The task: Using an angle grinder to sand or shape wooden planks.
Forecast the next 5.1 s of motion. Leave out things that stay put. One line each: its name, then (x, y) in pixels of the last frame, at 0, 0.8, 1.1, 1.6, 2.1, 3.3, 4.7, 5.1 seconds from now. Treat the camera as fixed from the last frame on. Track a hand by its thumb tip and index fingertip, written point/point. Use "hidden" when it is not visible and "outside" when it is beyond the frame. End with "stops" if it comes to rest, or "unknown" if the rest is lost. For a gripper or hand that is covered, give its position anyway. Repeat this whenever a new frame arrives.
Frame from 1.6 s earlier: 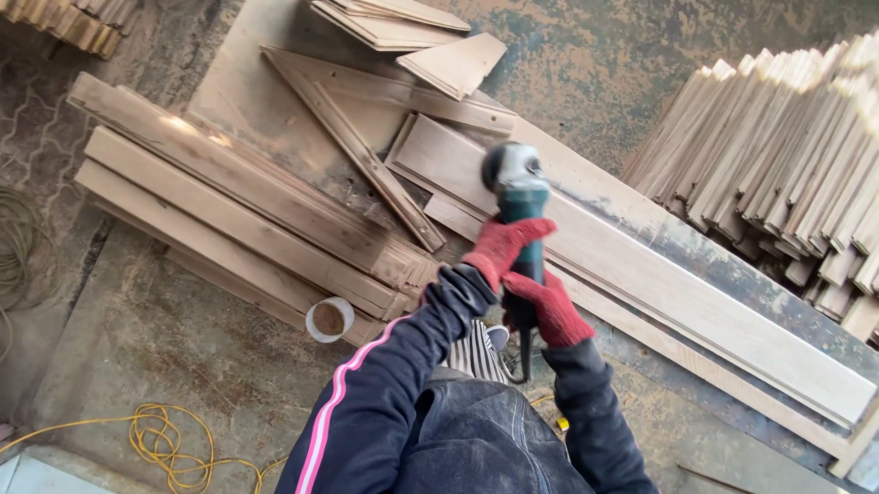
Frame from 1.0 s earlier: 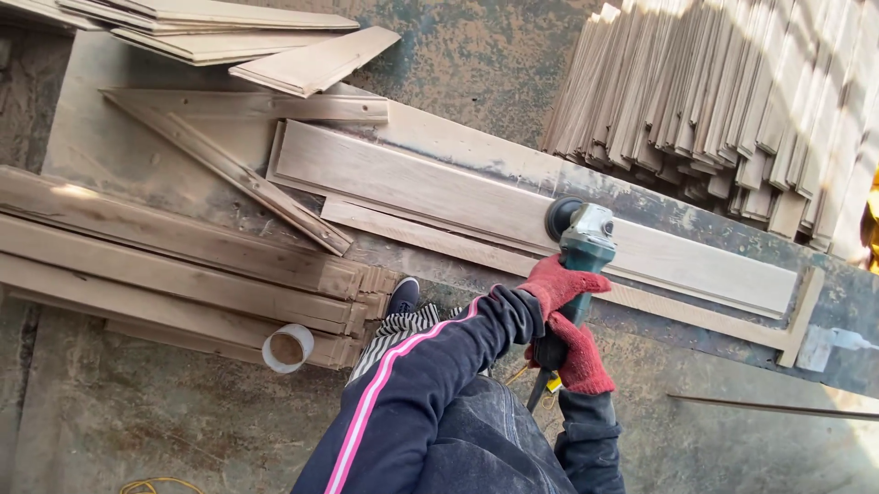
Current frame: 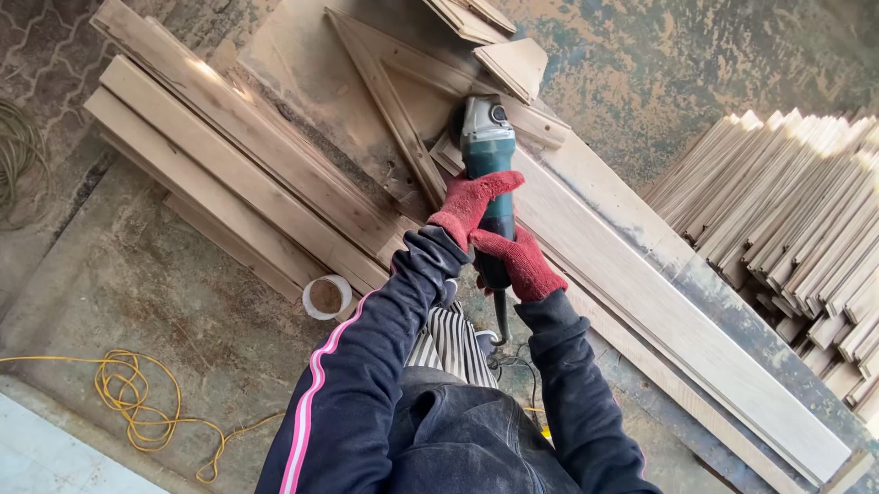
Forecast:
teal angle grinder: (490, 178) (677, 362) (628, 301) (486, 180) (562, 242) (675, 364) (567, 298) (463, 199)
left hand: (518, 189)/(513, 196) (700, 391)/(674, 366) (651, 321)/(629, 301) (517, 185)/(496, 183) (586, 247)/(560, 242) (696, 392)/(671, 364) (589, 318)/(569, 298) (486, 206)/(466, 199)
right hand: (472, 237)/(482, 245) (634, 395)/(624, 396) (595, 345)/(592, 348) (468, 236)/(481, 241) (533, 290)/(537, 298) (628, 389)/(623, 394) (529, 350)/(534, 353) (446, 261)/(460, 261)

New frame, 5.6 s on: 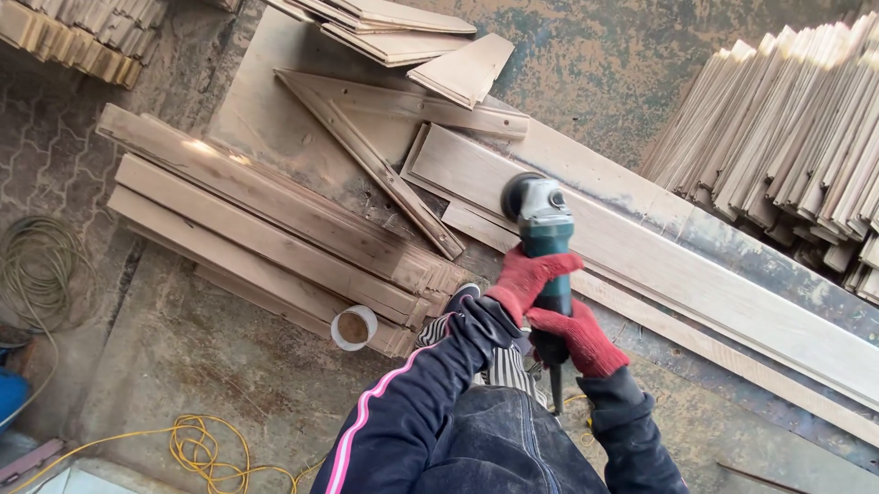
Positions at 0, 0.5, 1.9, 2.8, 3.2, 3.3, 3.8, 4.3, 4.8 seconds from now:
teal angle grinder: (547, 252) (451, 209) (551, 232) (629, 288) (511, 206) (484, 190) (580, 238) (731, 359) (634, 284)
left hand: (571, 260)/(550, 247) (479, 209)/(456, 210) (576, 237)/(552, 227) (655, 303)/(626, 283) (533, 204)/(516, 204) (505, 189)/(491, 194) (596, 243)/(584, 242) (758, 384)/(730, 357) (687, 309)/(639, 287)
right hand: (524, 315)/(535, 316) (447, 275)/(462, 268) (541, 298)/(551, 297) (604, 342)/(607, 348) (506, 268)/(516, 266) (481, 249)/(492, 246) (574, 304)/(570, 292) (692, 388)/(685, 394) (618, 348)/(618, 340)

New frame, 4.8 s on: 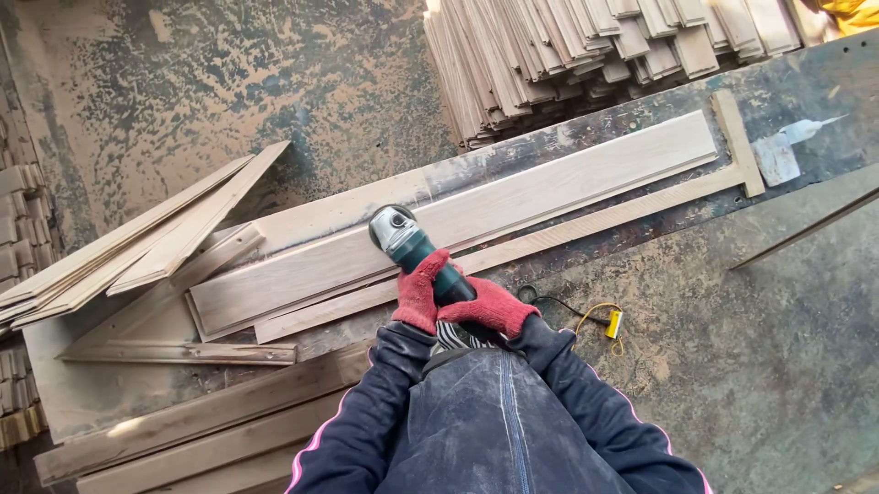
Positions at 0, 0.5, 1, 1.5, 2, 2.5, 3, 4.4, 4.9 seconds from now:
teal angle grinder: (418, 258) (521, 246) (456, 249) (528, 257) (447, 275) (503, 264) (485, 262) (296, 301) (506, 259)
left hand: (461, 242)/(440, 249) (552, 249)/(530, 239) (497, 245)/(475, 242) (559, 260)/(538, 249) (486, 272)/(467, 267) (533, 270)/(513, 258) (526, 265)/(505, 258) (320, 283)/(319, 286) (529, 264)/(515, 250)
right hand: (439, 318)/(452, 303) (511, 297)/(524, 300) (466, 306)/(481, 300) (515, 305)/(526, 310) (461, 337)/(476, 325) (497, 324)/(509, 322) (493, 328)/(505, 319) (326, 348)/(347, 333) (499, 311)/(502, 309)

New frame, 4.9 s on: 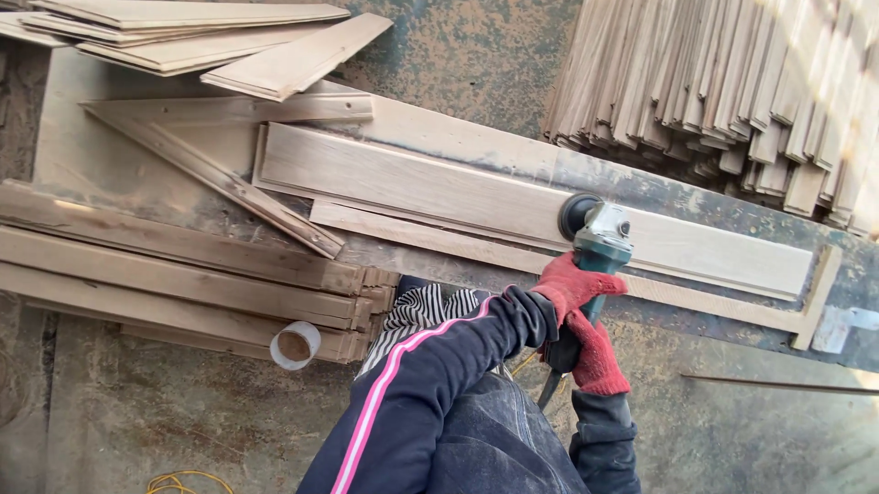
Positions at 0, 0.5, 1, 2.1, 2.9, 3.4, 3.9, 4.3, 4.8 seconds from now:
teal angle grinder: (591, 269) (506, 256) (308, 203) (325, 189) (351, 200) (474, 220) (602, 272) (422, 211) (291, 186)
left hand: (613, 286)/(592, 263) (537, 266)/(515, 249) (349, 194)/(337, 192) (355, 179)/(345, 181) (375, 189)/(369, 187) (505, 226)/(485, 213) (628, 291)/(612, 274) (452, 210)/(436, 201) (324, 173)/(319, 178)
right hand: (562, 312)/(561, 312) (480, 311)/(491, 309) (299, 265)/(333, 261) (328, 253)/(355, 248) (345, 268)/(366, 262) (455, 290)/(472, 282) (586, 327)/(577, 323) (411, 277)/(430, 271) (281, 255)/(313, 242)

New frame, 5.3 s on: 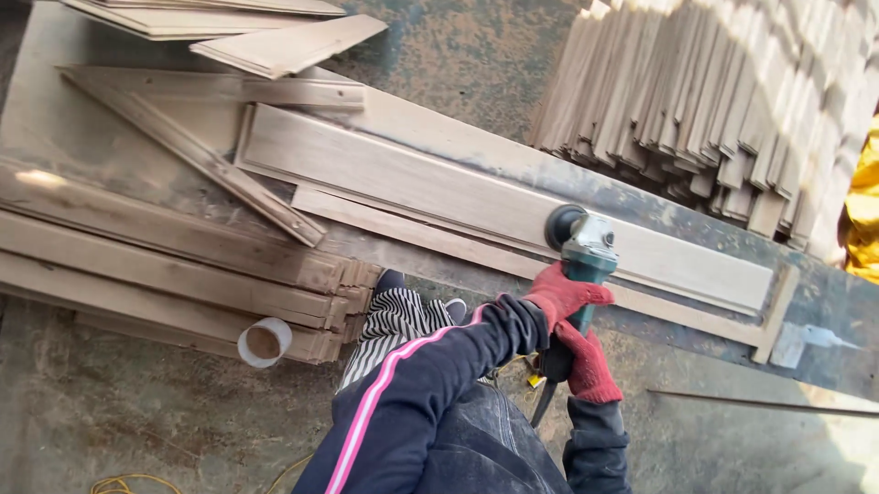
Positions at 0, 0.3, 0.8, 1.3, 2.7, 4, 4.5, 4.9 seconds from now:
teal angle grinder: (580, 280) (570, 284) (398, 231) (268, 191) (375, 221) (589, 282) (350, 186) (254, 161)
left hand: (605, 295)/(581, 271) (597, 301)/(573, 279) (426, 234)/(412, 221) (268, 183)/(290, 178) (404, 228)/(389, 219) (612, 302)/(586, 281) (382, 192)/(366, 186) (283, 162)/(284, 173)
right hand: (551, 326)/(555, 323) (542, 331)/(546, 332) (379, 296)/(398, 289) (264, 262)/(296, 253) (353, 290)/(376, 281) (551, 324)/(554, 325) (325, 250)/(352, 245) (249, 223)/(278, 210)

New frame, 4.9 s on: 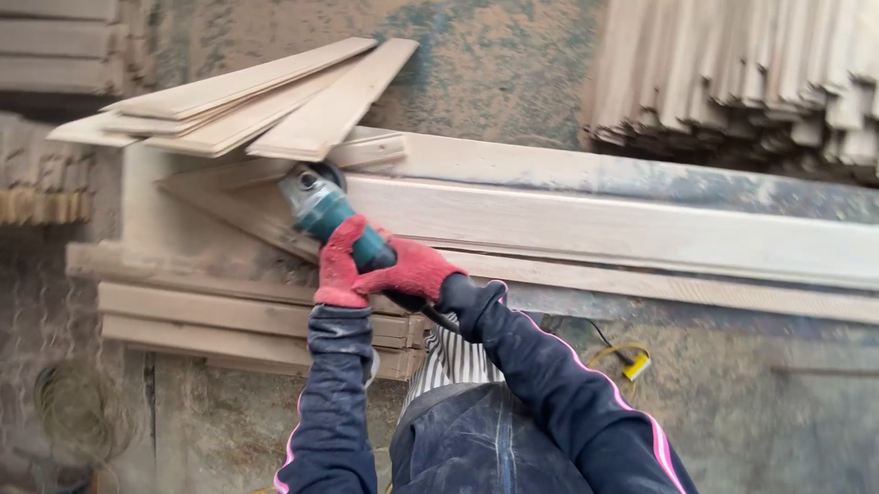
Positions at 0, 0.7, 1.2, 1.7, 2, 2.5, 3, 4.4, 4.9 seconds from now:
teal angle grinder: (341, 224) (726, 292) (559, 259) (319, 229) (446, 239) (516, 275) (537, 270) (598, 284) (477, 241)
left hand: (363, 214)/(365, 221) (764, 318)/(729, 295) (589, 271)/(569, 252) (352, 220)/(342, 222) (473, 239)/(462, 229) (545, 286)/(527, 262) (566, 283)/(547, 262) (633, 304)/(608, 279) (510, 239)/(485, 232)
right hand: (349, 290)/(368, 265) (694, 343)/(683, 338) (541, 320)/(547, 313) (316, 302)/(348, 280) (430, 314)/(448, 298) (491, 334)/(502, 325) (513, 331)/(525, 323) (567, 334)/(576, 334) (480, 316)/(494, 299)

